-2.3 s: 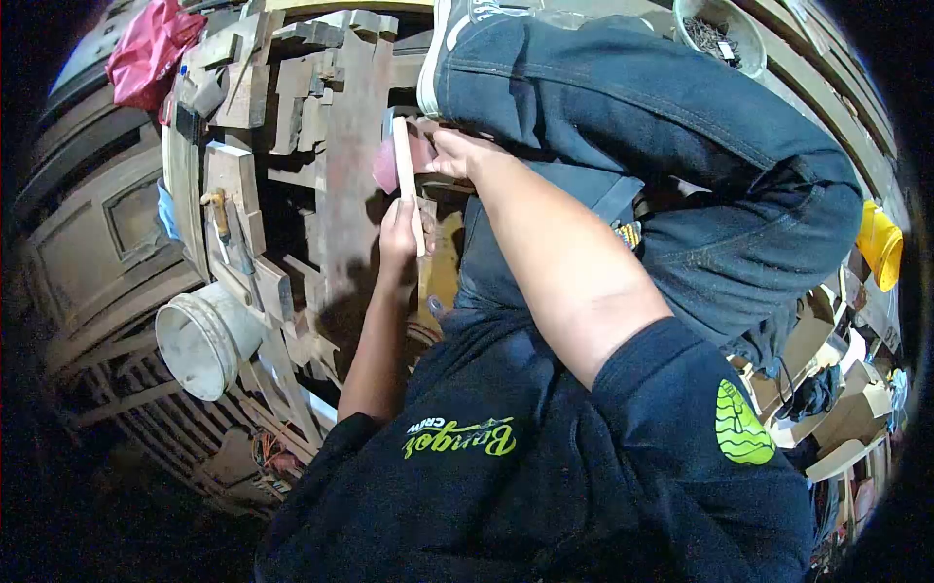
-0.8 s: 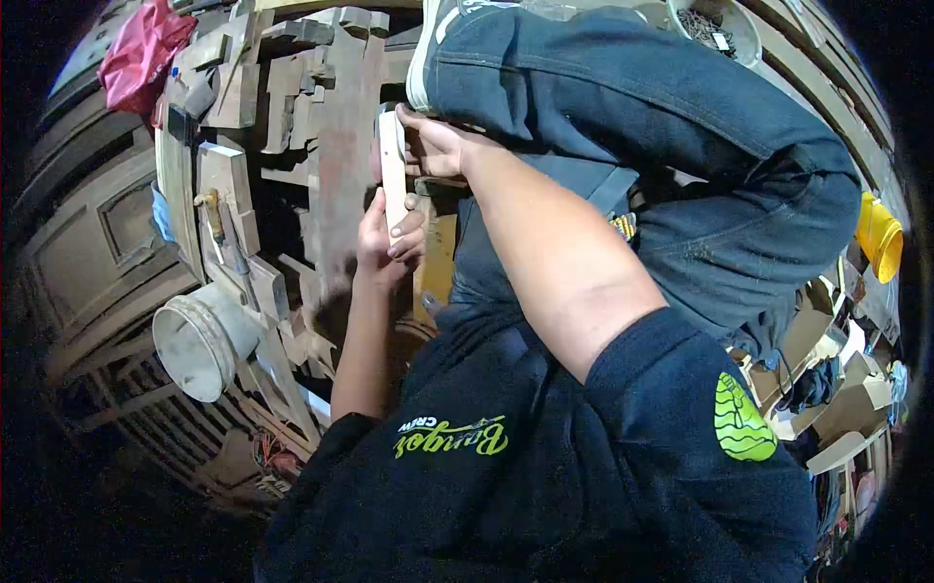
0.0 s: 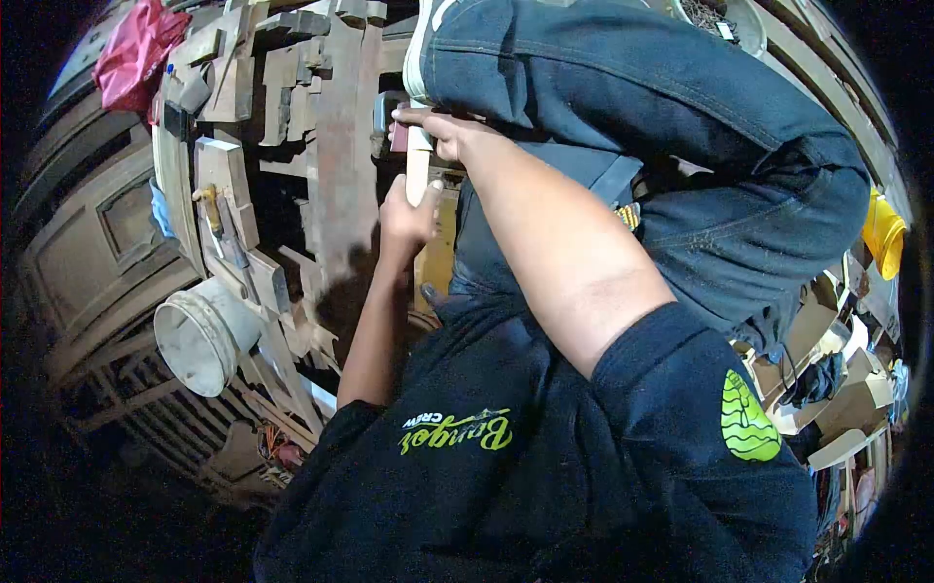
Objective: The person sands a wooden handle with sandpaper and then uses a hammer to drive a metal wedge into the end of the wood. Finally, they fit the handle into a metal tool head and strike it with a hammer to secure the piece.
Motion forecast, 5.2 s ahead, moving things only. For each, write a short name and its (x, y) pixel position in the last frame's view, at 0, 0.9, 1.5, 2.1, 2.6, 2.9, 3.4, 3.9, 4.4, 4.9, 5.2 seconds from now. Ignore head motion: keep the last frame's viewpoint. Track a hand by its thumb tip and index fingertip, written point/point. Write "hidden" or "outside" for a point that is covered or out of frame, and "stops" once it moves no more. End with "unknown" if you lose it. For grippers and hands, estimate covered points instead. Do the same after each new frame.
pale wooden handle: (417, 172) (430, 169) (442, 175) (437, 173) (440, 174) (422, 175) (419, 176) (425, 175) (434, 176) (431, 177) (426, 180)
maroon sandpaper piece: (407, 137) (437, 135) (446, 141) (443, 135) (446, 140) (433, 142) (433, 140) (437, 141) (443, 141) (436, 140) (435, 146)
left hand: (439, 184)/(423, 198) (441, 173)/(423, 183) (450, 177)/(434, 180) (442, 179)/(426, 181) (451, 177)/(449, 198) (443, 185)/(439, 203) (427, 183)/(408, 193) (438, 187)/(437, 206) (445, 186)/(443, 204) (433, 182)/(437, 195) (436, 186)/(424, 200)
right hand: (387, 116)/(392, 117) (411, 109)/(417, 113) (424, 116)/(422, 122) (424, 114)/(425, 120) (422, 123)/(428, 127) (406, 117)/(418, 122) (407, 124)/(421, 126) (413, 122)/(425, 123) (408, 123)/(421, 126) (402, 124)/(413, 128) (409, 128)/(419, 131)

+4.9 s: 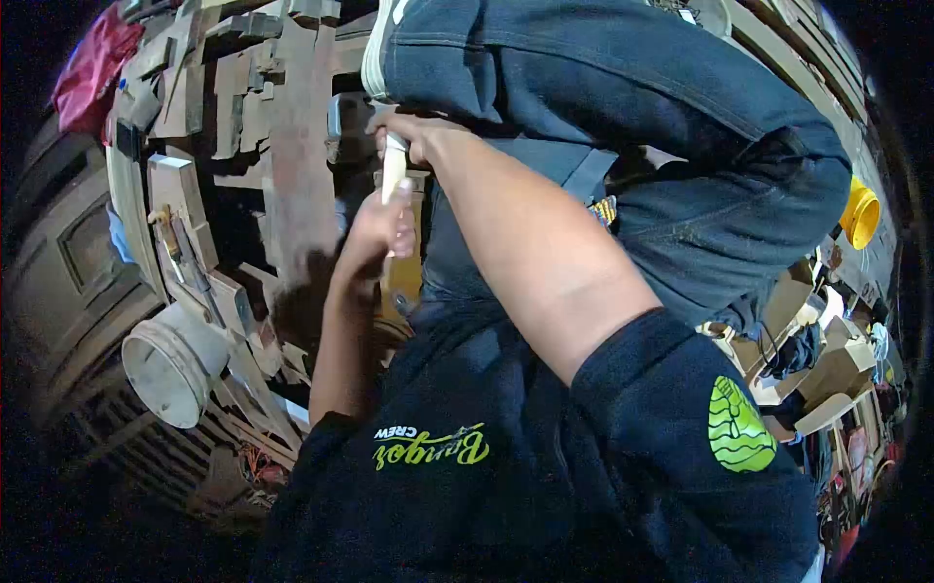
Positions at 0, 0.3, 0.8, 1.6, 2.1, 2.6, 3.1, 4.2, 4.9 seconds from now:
maroon sandpaper piece: (395, 141) (394, 147) (397, 145) (392, 141) (401, 144) (390, 139) (383, 139) (379, 152) (389, 140)
right hand: (359, 127)/(371, 130) (367, 130)/(377, 133) (377, 136)/(379, 137) (365, 123)/(376, 126) (377, 127)/(379, 128) (350, 117)/(366, 121) (352, 121)/(357, 126) (355, 134)/(359, 139) (372, 123)/(374, 129)

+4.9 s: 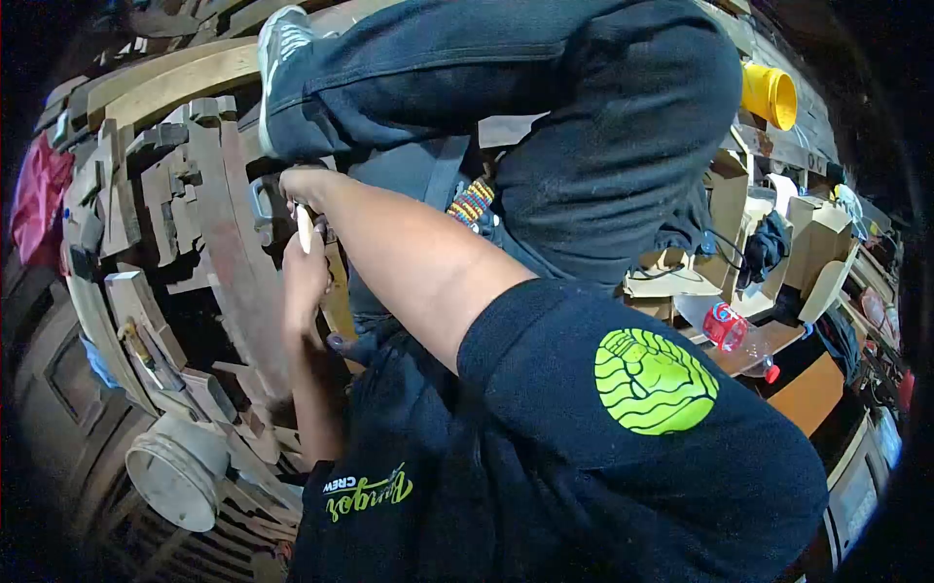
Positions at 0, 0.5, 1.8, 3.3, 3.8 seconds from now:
pale wooden handle: (304, 229) (292, 225) (320, 153) (630, 40) (611, 30)
maroon sandpaper piece: (296, 204) (284, 190) (312, 112) (674, 29) (657, 13)
left hand: (318, 227)/(320, 243) (307, 230)/(313, 238) (351, 164)/(344, 161) (323, 104)/(277, 86) (250, 92)/(262, 91)
right hand: (278, 193)/(280, 198) (260, 186)/(267, 187) (253, 63)/(282, 70) (704, 5)/(693, 4) outside

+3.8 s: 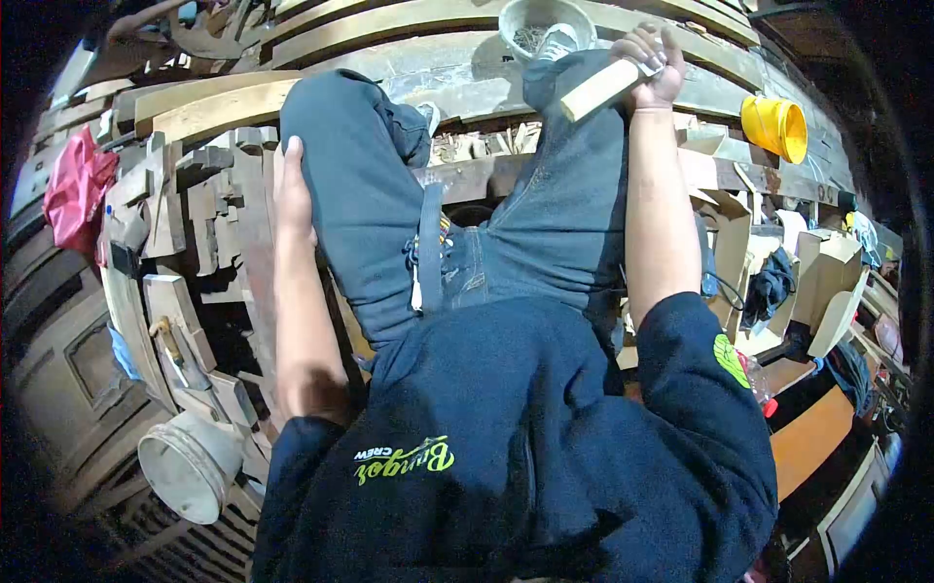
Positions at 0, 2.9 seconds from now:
pale wooden handle: (606, 86) outside
left hand: (297, 138)/(306, 135) outside
right hand: (669, 31)/(660, 34) outside

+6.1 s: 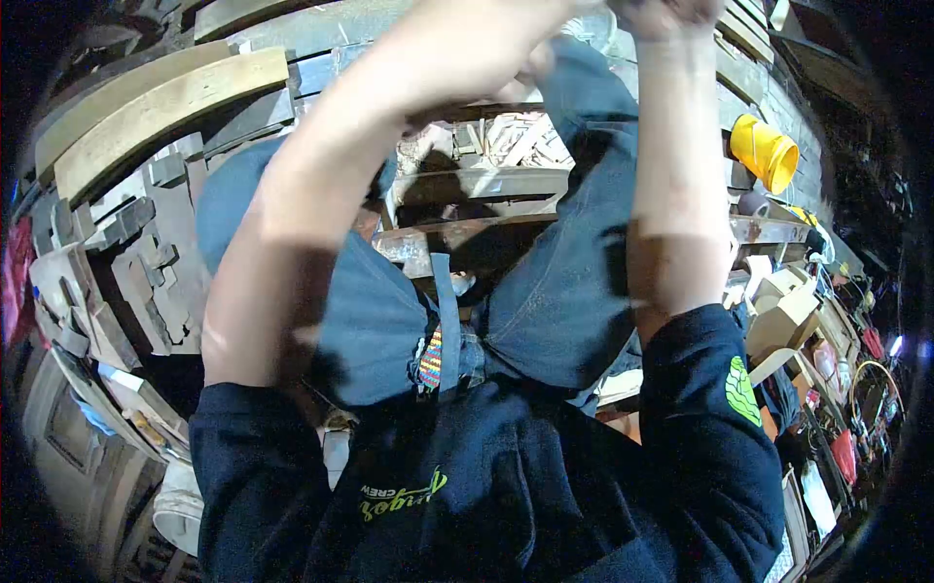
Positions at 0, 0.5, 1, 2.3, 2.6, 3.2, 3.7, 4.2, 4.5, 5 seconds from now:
left hand: outside/(567, 49) (546, 2)/outside (561, 5)/(506, 17) (548, 4)/(520, 47) outside/(502, 2) (544, 11)/outside outside outside outside outside

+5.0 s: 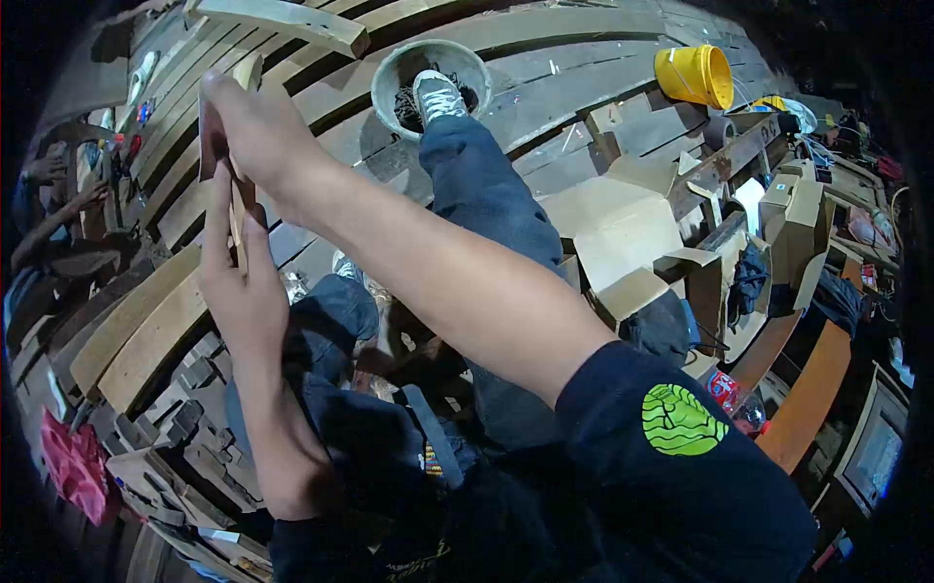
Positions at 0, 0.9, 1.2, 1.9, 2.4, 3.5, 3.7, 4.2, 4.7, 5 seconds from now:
pale wooden handle: (239, 182) (251, 195) (257, 205) (250, 223) (241, 223) (242, 223) (213, 130) (230, 225) (272, 167) (257, 223)
maroon sandpaper piece: (212, 138) (231, 121) (234, 122) (211, 144) (207, 143) (212, 131) (206, 145) (194, 178) (237, 92) (238, 100)
left hand: (258, 209)/(235, 165) (255, 230)/(237, 188) (254, 240)/(237, 200) (247, 235)/(226, 198) (241, 233)/(223, 198) (247, 235)/(230, 206) (224, 242)/(207, 214) (244, 229)/(215, 191) (281, 234)/(262, 183) (258, 237)/(295, 216)
right hand: (233, 67)/(219, 111) (273, 58)/(237, 105) (278, 61)/(239, 108) (263, 70)/(238, 111) (247, 86)/(237, 117) (255, 76)/(241, 108) (206, 128)/(220, 140) (219, 108)/(210, 136) (260, 22)/(233, 67) (202, 70)/(213, 95)

